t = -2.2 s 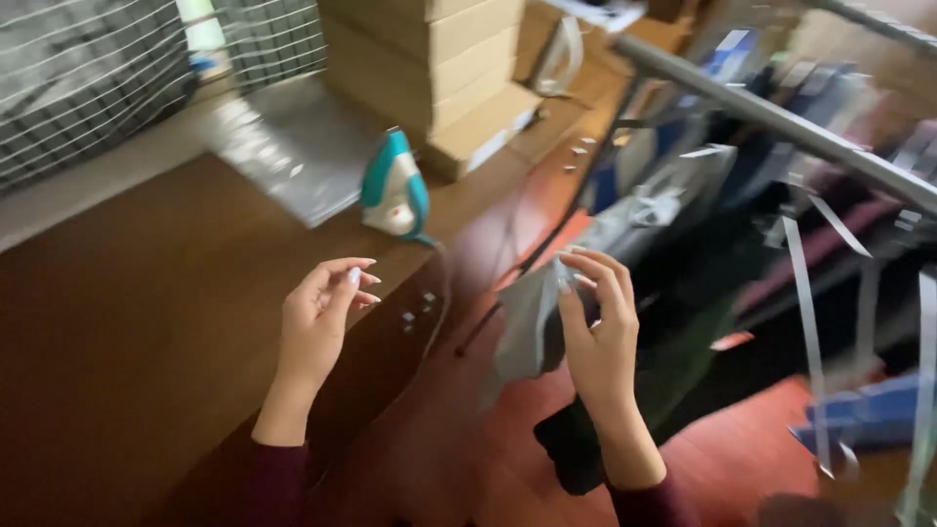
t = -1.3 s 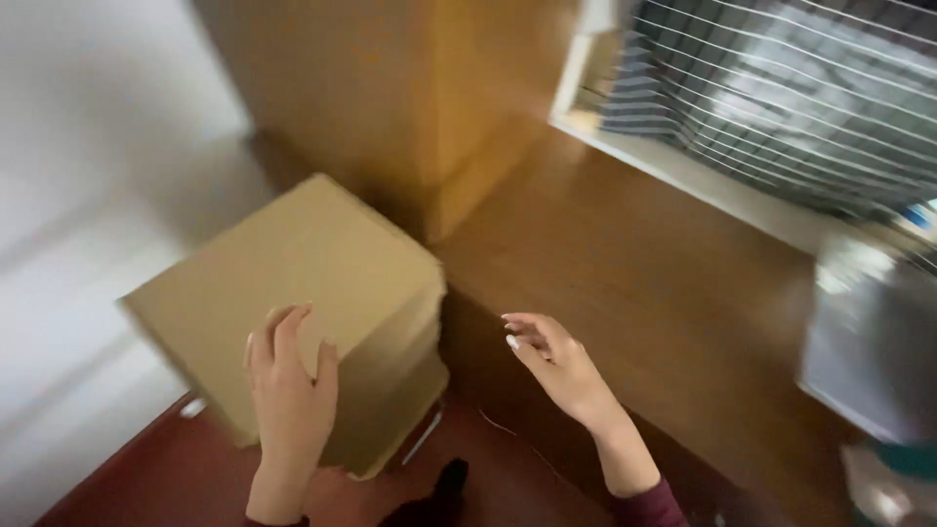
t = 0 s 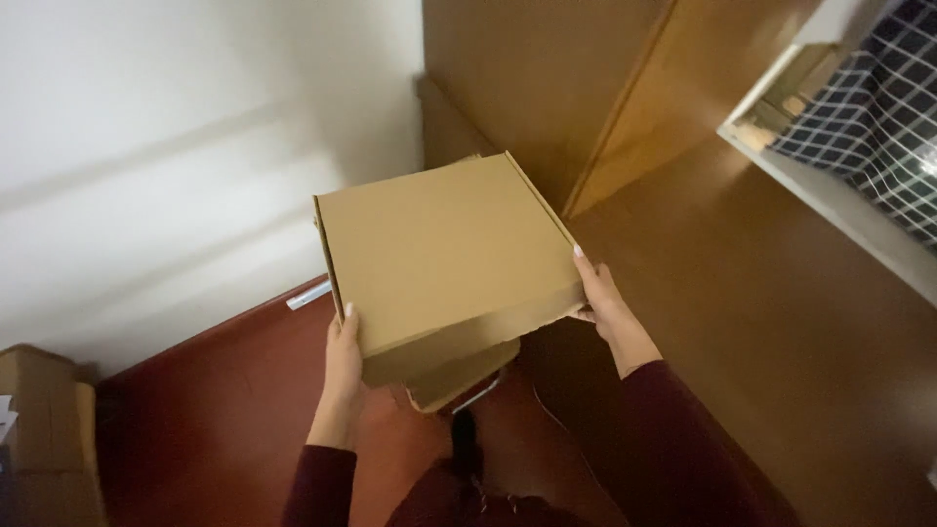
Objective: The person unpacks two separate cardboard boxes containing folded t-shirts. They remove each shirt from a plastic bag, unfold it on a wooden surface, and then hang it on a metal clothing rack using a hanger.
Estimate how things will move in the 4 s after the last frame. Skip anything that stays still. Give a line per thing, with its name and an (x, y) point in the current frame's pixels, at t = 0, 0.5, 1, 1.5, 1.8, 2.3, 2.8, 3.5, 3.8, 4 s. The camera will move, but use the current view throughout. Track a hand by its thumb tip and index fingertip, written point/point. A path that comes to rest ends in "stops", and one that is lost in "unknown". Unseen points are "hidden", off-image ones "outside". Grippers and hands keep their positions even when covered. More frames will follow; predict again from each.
brown cardboard mailer box: (447, 256) (538, 327) (773, 368) (802, 336) (841, 313) (926, 296) outside (928, 289) outside outside
left hand: (366, 290)/(356, 300) (408, 372)/(401, 350) (646, 333)/(616, 309) (707, 279)/(684, 272) (737, 262)/(723, 241) (839, 282)/(821, 200) (847, 263)/(857, 200) (817, 257)/(806, 231) (865, 237)/(846, 171) outside/(932, 125)
right hand: (575, 245)/(583, 268) (697, 375)/(678, 390) (914, 500)/(865, 525) (869, 473)/(837, 472) (920, 435)/(912, 441) outside outside outside outside outside

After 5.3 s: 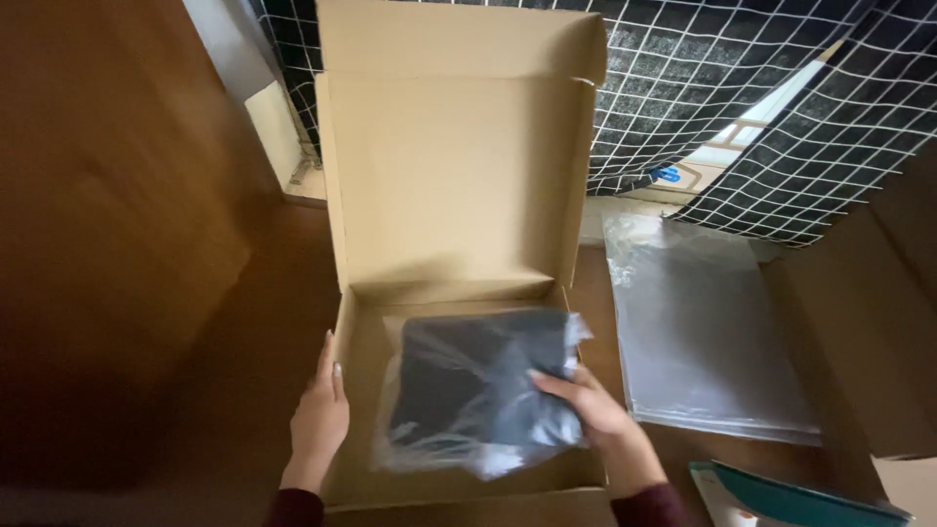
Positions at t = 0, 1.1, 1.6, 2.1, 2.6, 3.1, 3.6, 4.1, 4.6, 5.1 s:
brown cardboard mailer box: (457, 285) (457, 285) (409, 294) (414, 327) (406, 393) (416, 329) (416, 352) (400, 345) (400, 359) (414, 346)
clear plastic zip bag: (480, 392) (573, 430) stops
folded dark navy t-shirt: (486, 381) (574, 412) stops
left hand: (338, 370)/(327, 334) (287, 382)/(273, 348) (295, 385)/(279, 349) (297, 350)/(245, 315) (225, 364)/(169, 307) (310, 447)/(317, 420) (222, 383)/(185, 332) (170, 374)/(162, 314) (107, 469)/(177, 362) (238, 417)/(221, 365)
right hand: (535, 377)/(536, 374) (586, 336)/(594, 379) (515, 229)/(518, 242) (537, 276)/(543, 273) (609, 307)/(606, 272) (547, 378)/(534, 374) (599, 327)/(600, 283) (601, 326)/(588, 299) (600, 343)/(597, 295) (578, 361)/(580, 322)

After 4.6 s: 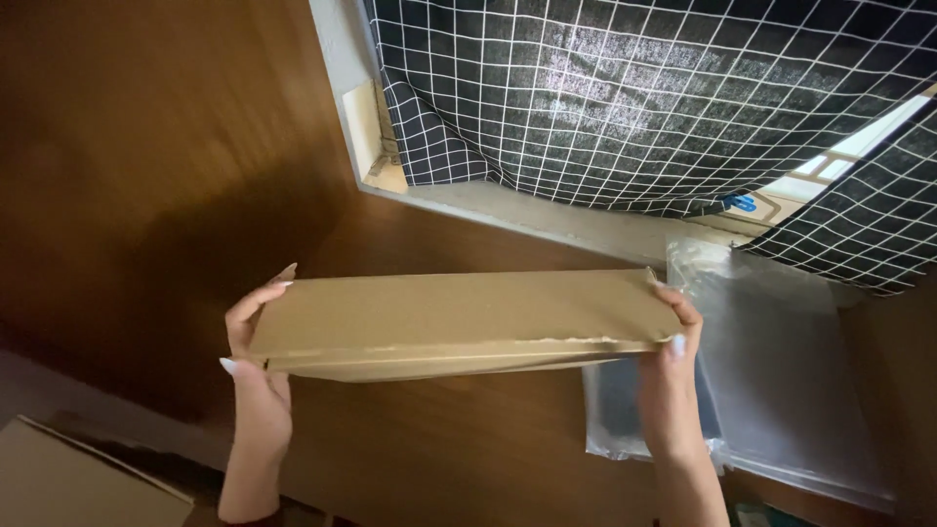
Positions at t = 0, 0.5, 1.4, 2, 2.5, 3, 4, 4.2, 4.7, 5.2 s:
brown cardboard mailer box: (466, 322) (471, 324) (457, 380) outside outside outside outside outside outside outside
left hand: (224, 363)/(277, 295) (311, 359)/(300, 314) (334, 463)/(332, 486) outside unknown
right hand: (659, 340)/(659, 296) (630, 364)/(635, 330) (609, 404)/(602, 408) outside/(592, 522) outside outside outside outside outside outside

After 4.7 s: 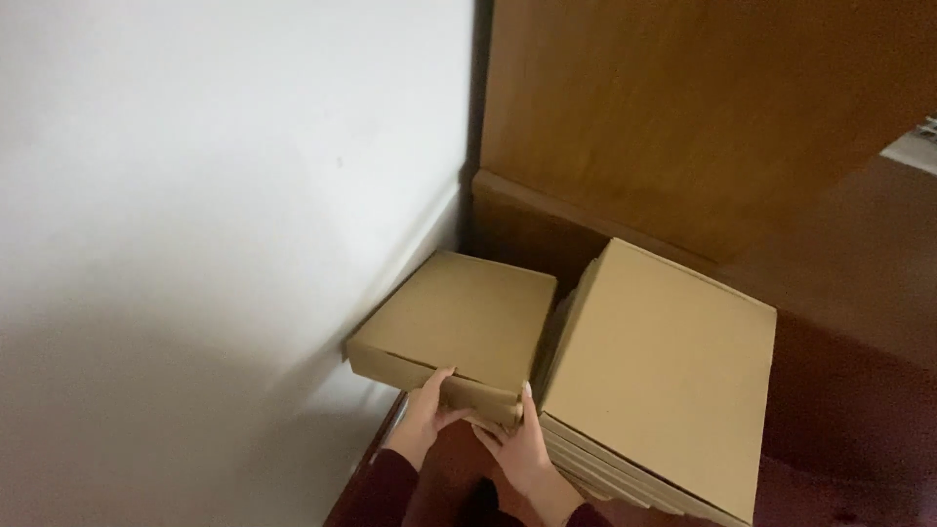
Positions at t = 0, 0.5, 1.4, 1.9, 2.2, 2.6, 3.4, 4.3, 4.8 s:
brown cardboard mailer box: (457, 325) (468, 307) (472, 315) (472, 315) (472, 315) (472, 315) hidden hidden hidden
left hand: (456, 365)/(446, 373) (471, 361)/(465, 361) (431, 304)/(420, 295) (538, 230)/(547, 218) (819, 388)/(826, 369) outside outside outside outside
right hand: (525, 383)/(500, 384) (502, 358)/(485, 367) (496, 319)/(494, 321) (715, 356)/(701, 323) outside outside outside outside outside

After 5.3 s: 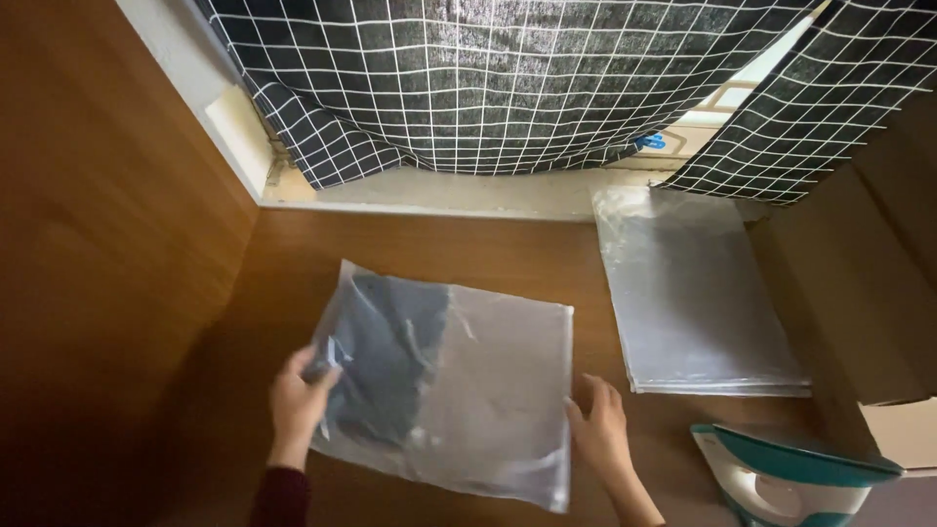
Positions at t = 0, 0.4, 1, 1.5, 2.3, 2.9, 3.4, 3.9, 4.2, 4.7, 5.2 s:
clear plastic zip bag: (444, 384) (418, 380) (396, 380) (383, 381) (389, 388) (404, 392) (423, 381) (436, 394) (414, 385) (431, 394) (370, 367)
folded dark navy t-shirt: (384, 359) (354, 342) (354, 342) (354, 342) (354, 342) (354, 342) (358, 347) (372, 359) (498, 412) (588, 436) (560, 444)
left hand: (336, 373)/(319, 355) (390, 356)/(391, 342) (483, 409)/(476, 424) (462, 406)/(453, 418) (452, 382)/(440, 396) (372, 369)/(372, 372) (293, 340)/(283, 337) (297, 348)/(302, 361) (265, 338)/(268, 348) (276, 341)/(279, 348) (234, 347)/(243, 378)
right hand: (566, 400)/(581, 378) (524, 410)/(535, 429) (463, 435)/(509, 430) (475, 401)/(490, 445) (487, 409)/(484, 385) (447, 394)/(428, 372) (398, 358)/(397, 362) (398, 350)/(397, 342) (543, 406)/(546, 403) (648, 434)/(644, 408) (606, 427)/(615, 406)

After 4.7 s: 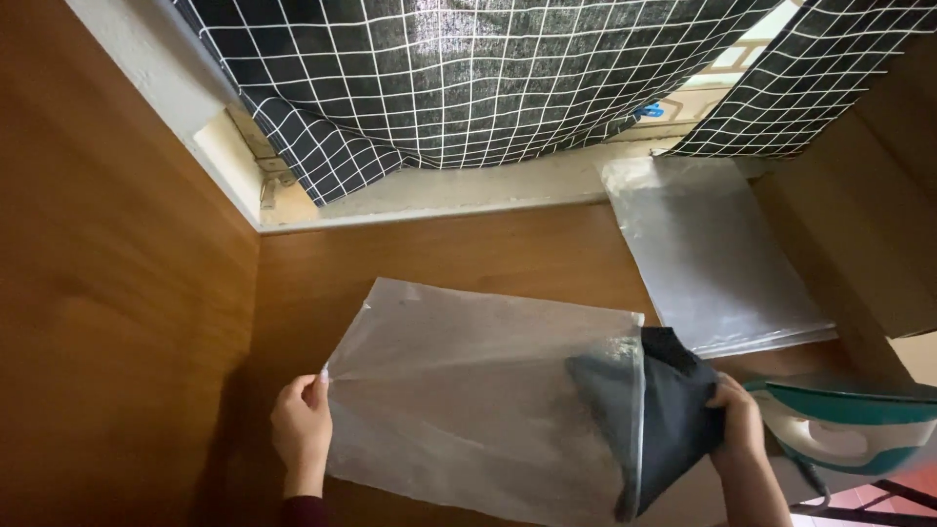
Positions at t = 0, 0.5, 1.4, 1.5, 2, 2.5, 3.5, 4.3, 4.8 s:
clear plastic zip bag: (483, 403) (415, 385) (408, 391) (405, 389) (509, 330) (770, 301) (724, 261) (719, 250) (719, 250)
folded dark navy t-shirt: (651, 417) (618, 429) (612, 429) (612, 429) (612, 429) (612, 429) (612, 429) (612, 429) (592, 434)
left hand: (316, 377)/(318, 384) (274, 392)/(285, 421) (260, 422)/(264, 423) (255, 416)/(260, 416) (340, 355)/(329, 377) (543, 257)/(551, 265) (664, 279)/(649, 263) (613, 326)/(591, 317) (534, 410)/(514, 390)
right hand: (713, 407)/(703, 382) (665, 405)/(667, 383) (510, 370)/(516, 356) (512, 364)/(507, 352) (650, 276)/(647, 286) outside (810, 336)/(810, 345) outside/(914, 319) (772, 352)/(756, 334)

